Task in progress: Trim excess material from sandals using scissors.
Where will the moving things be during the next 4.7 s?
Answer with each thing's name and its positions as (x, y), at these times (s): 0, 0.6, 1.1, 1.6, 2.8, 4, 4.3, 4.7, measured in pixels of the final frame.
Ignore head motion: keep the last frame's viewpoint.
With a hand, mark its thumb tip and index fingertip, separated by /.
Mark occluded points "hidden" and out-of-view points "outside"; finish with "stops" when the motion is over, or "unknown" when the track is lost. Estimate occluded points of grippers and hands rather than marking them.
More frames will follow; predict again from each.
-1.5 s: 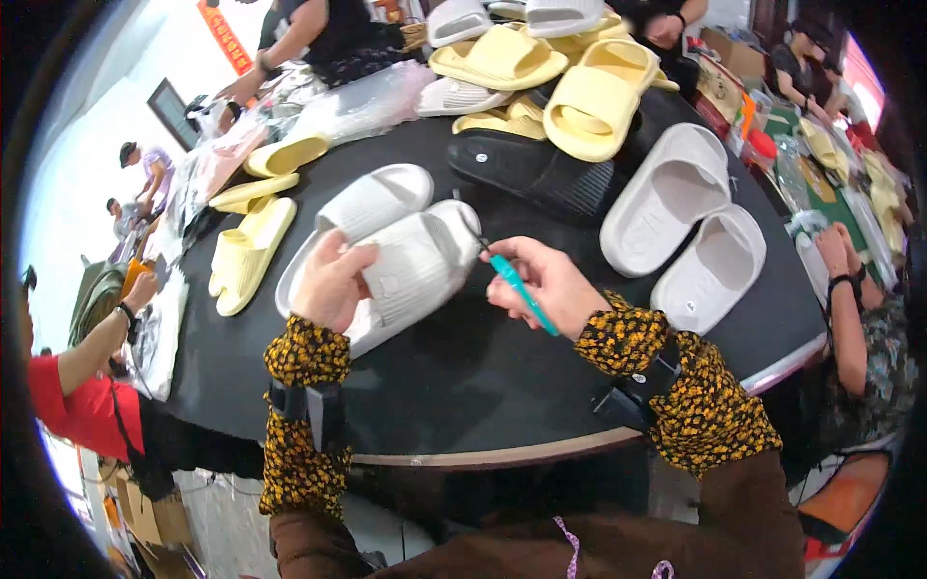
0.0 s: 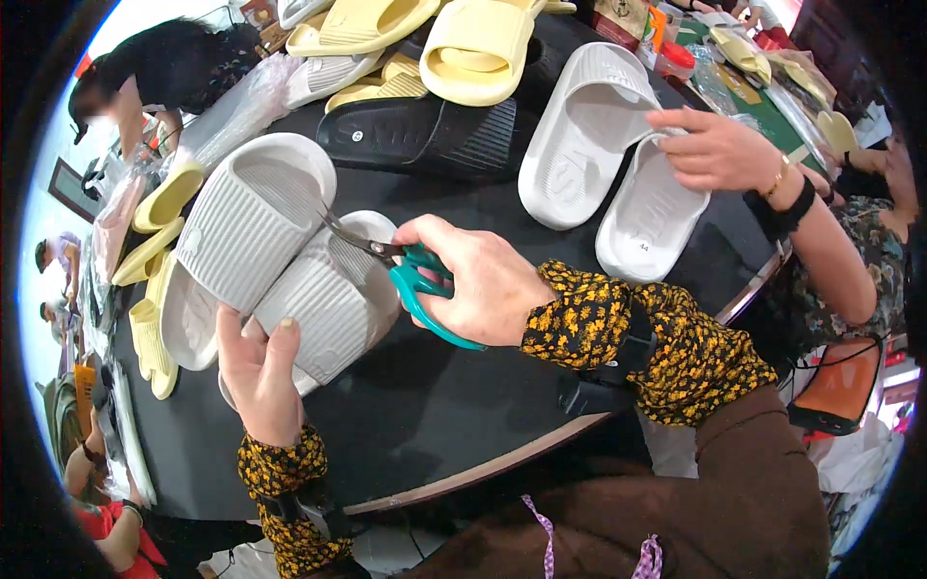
teal-handled scissors: (403, 269) (400, 261) (402, 257) (444, 199) (564, 83) (496, 137) (508, 115) (505, 117)
light grey ribbed sandal: (243, 243) (282, 218) (279, 220) (259, 228) (361, 208) (379, 272) (396, 252) (412, 244)
light grey ribbed sandal: (322, 307) (335, 330) (326, 336) (320, 331) (302, 384) (345, 364) (348, 357) (344, 350)
left hand: (282, 325)/(249, 275) (287, 322)/(268, 271) (291, 331)/(273, 287) (311, 320)/(292, 267) (293, 414)/(313, 377) (337, 429)/(271, 357) (329, 419)/(265, 349) (326, 421)/(263, 357)
right hand: (408, 292)/(405, 246) (406, 288)/(404, 236) (407, 287)/(403, 229) (423, 230)/(433, 175) (534, 93)/(540, 60) (481, 166)/(478, 133) (485, 146)/(497, 107) (486, 147)/(498, 110)

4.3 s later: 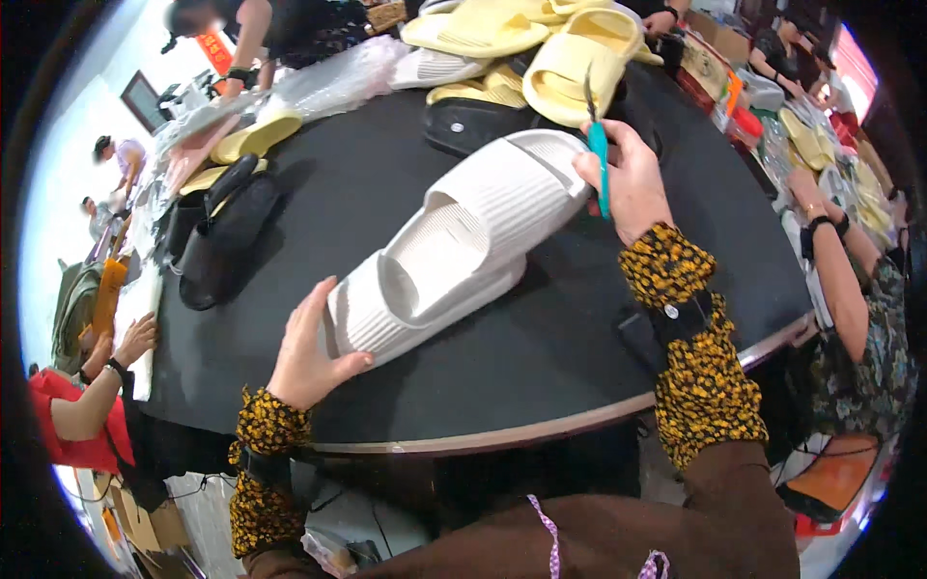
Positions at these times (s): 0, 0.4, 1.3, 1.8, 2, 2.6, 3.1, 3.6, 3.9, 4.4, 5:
teal-handled scissors: (597, 139) (593, 141) (572, 134) (564, 166) (547, 165) (590, 149) (587, 161) (579, 168) (580, 172) (583, 177) (560, 203)
light grey ribbed sandal: (490, 214) (501, 214) (412, 133) (413, 98) (427, 86) (558, 80) (577, 100) stops
light grey ribbed sandal: (406, 307) (405, 302) (374, 232) (430, 170) (432, 159) (566, 197) (637, 189) stops
black ribbed sandal: (206, 206) (206, 206) (206, 206) (206, 206) (206, 206) (206, 206) (199, 201) (214, 219) (281, 178) (312, 188) (312, 188)
black ribbed sandal: (229, 243) (229, 243) (229, 243) (229, 243) (229, 243) (229, 243) (243, 213) (288, 199) (399, 166) stops
pair of yellow sandals: (214, 178) (214, 178) (214, 178) (214, 178) (214, 178) (214, 178) (214, 178) (214, 178) (214, 178) (240, 219) (195, 156)
left hand: (365, 361)/(329, 280) (361, 363)/(322, 288) (351, 272)/(322, 222) (402, 138)/(373, 136) (437, 119)/(429, 112) (563, 128)/(519, 120) (225, 173)/(204, 179) (250, 215)/(256, 220) (333, 191)/(352, 202) (192, 259)/(197, 264) (147, 206)/(162, 198)
right hand: (574, 158)/(588, 131) (574, 161)/(587, 135) (556, 143)/(561, 120) (544, 176)/(542, 153) (534, 183)/(532, 155) (572, 151)/(567, 130) (572, 161)/(567, 146) (564, 172)/(556, 157) (568, 175)/(559, 160) (564, 185)/(559, 167) (535, 207)/(525, 193)

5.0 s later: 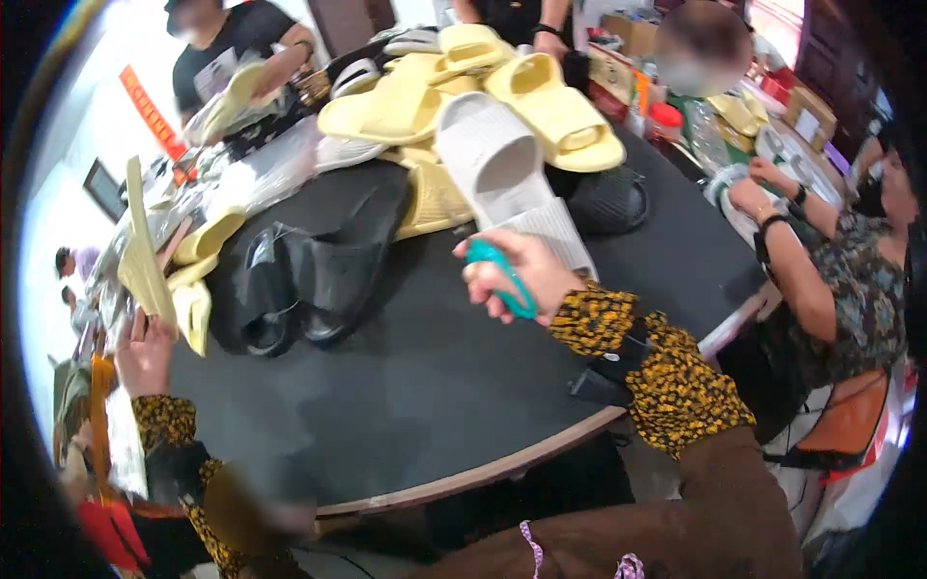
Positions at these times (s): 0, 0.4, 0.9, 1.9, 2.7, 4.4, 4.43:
teal-handled scissors: (490, 263) (452, 318) (429, 306) (448, 302) (396, 311) (408, 325) (408, 325)
pair of yellow sandals: (156, 268) (341, 82) (634, 193) (618, 175) (618, 175) hidden hidden
thin tie string: (287, 232) (287, 232) (287, 232) (273, 233) (321, 278) (302, 309) (303, 309)
left hand: (122, 320)/(134, 311) (227, 104)/(265, 83) (605, 238)/(626, 205) (270, 231)/(258, 214) (299, 293)/(307, 292) (280, 293)/(287, 294) (282, 294)/(288, 296)
right hand: (466, 275)/(457, 261) (447, 340)/(443, 319) (450, 322)/(451, 303) (440, 321)/(444, 316) (387, 340)/(371, 327) (403, 345)/(398, 335) (402, 346)/(397, 335)

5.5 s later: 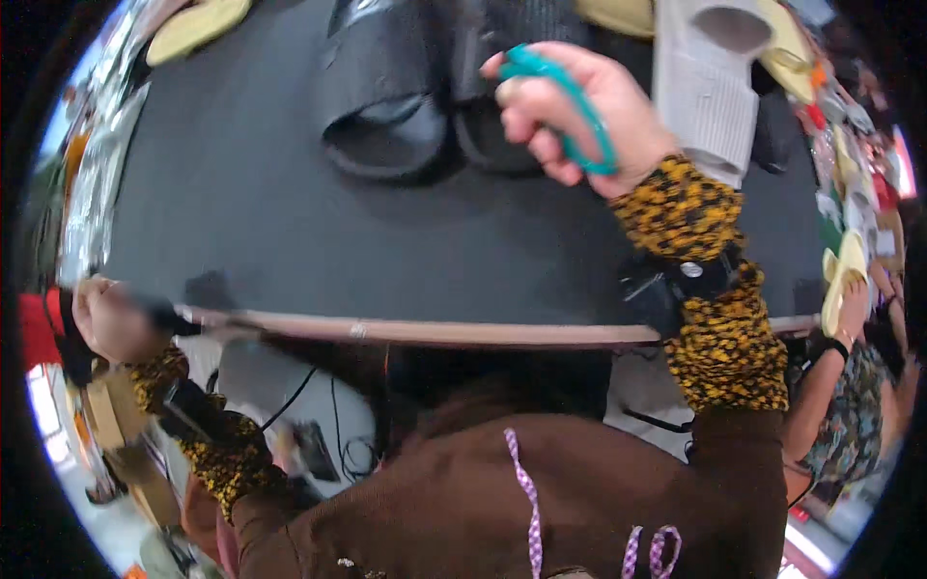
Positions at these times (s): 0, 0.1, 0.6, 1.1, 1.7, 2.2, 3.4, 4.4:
teal-handled scissors: (533, 75) (520, 74) (521, 72) (509, 64) (536, 59) (547, 61) (516, 63) (506, 84)
black ribbed sandal: (382, 65) (382, 65) (382, 65) (382, 65) (382, 65) (376, 88) outside outside
black ribbed sandal: (500, 58) (500, 58) (500, 58) (500, 58) (500, 58) (500, 58) (357, 15) (386, 19)
left hand: (95, 281)/(96, 281) (132, 337)/(135, 334) (239, 379)/(241, 380) (249, 373)/(249, 364) (115, 252)/(117, 228) (450, 32)/(455, 1) outside (315, 14)/outside
right hand: (501, 91)/(495, 86) (490, 88)/(485, 83) (499, 82)/(484, 72) (488, 76)/(472, 71) (508, 68)/(496, 51) (525, 61)/(517, 46) (506, 100)/(522, 45) (501, 110)/(518, 58)

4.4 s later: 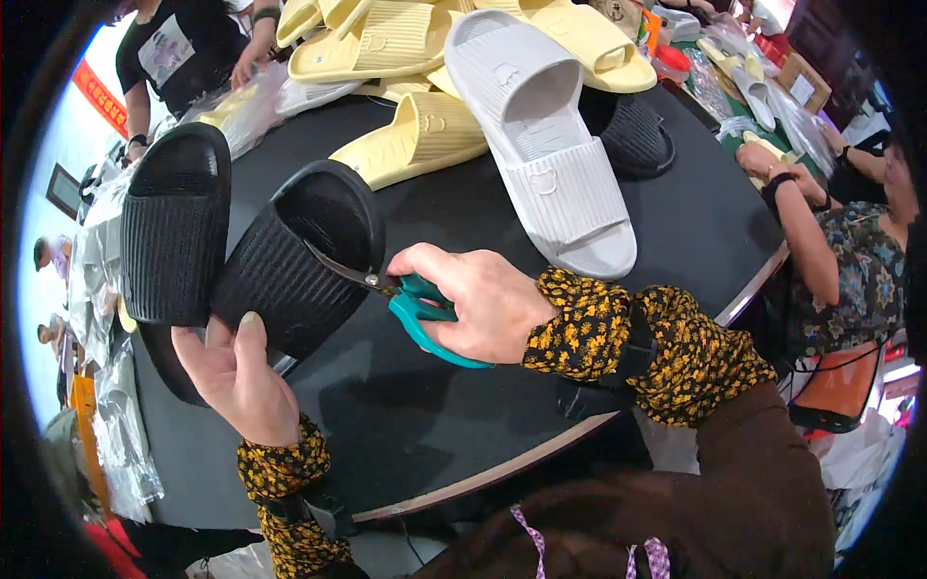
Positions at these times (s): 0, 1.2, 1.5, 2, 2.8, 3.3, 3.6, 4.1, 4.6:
teal-handled scissors: (404, 294) (402, 283) (403, 277) (402, 277) (408, 257) (406, 262) stops
black ribbed sandal: (175, 261) (190, 252) (194, 244) (199, 242) (245, 221) (261, 214) stops
black ribbed sandal: (294, 278) (310, 277) (315, 273) (315, 272) (339, 295) stops
left hand: (246, 317)/(187, 281) (267, 318)/(208, 277) (277, 321)/(209, 277) (276, 317)/(212, 276) (240, 313)/(227, 291) (240, 312)/(231, 257) (242, 311)/(236, 254) (242, 308)/(233, 258) (251, 310)/(238, 263)
right hand: (413, 315)/(400, 268) (408, 307)/(402, 257) (410, 304)/(406, 252) (407, 300)/(401, 249) (424, 287)/(408, 233) (421, 291)/(410, 232) (416, 286)/(404, 231) (415, 302)/(401, 241) (418, 295)/(401, 235)

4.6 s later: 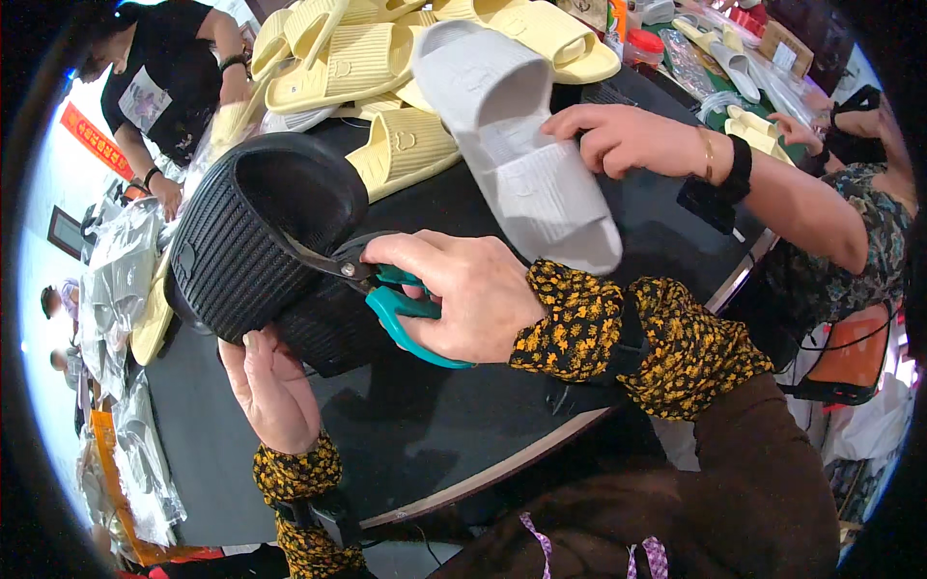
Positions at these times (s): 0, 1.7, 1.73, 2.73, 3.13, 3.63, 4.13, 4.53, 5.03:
teal-handled scissors: (378, 284) (377, 269) (377, 269) (380, 260) (385, 260) (417, 228) (413, 205) (610, 49) (565, 63)
black ribbed sandal: (253, 246) (255, 243) (255, 243) (251, 247) (251, 250) (196, 287) (283, 253) (453, 152) (463, 163)
black ribbed sandal: (333, 321) (333, 334) (333, 334) (329, 343) (329, 342) (319, 326) (386, 337) (540, 272) (499, 270)
left hand: (249, 337)/(233, 295) (263, 344)/(243, 300) (262, 343)/(241, 301) (279, 354)/(247, 310) (284, 355)/(258, 306) (269, 336)/(230, 282) (338, 289)/(324, 249) (571, 153)/(567, 127) (267, 235)/(282, 187)
right hand: (399, 311)/(376, 257) (400, 300)/(377, 239) (399, 298)/(377, 237) (396, 292)/(376, 230) (396, 291)/(377, 235) (403, 268)/(394, 199) (399, 259)/(394, 181) (575, 47)/outside (507, 96)/(499, 21)

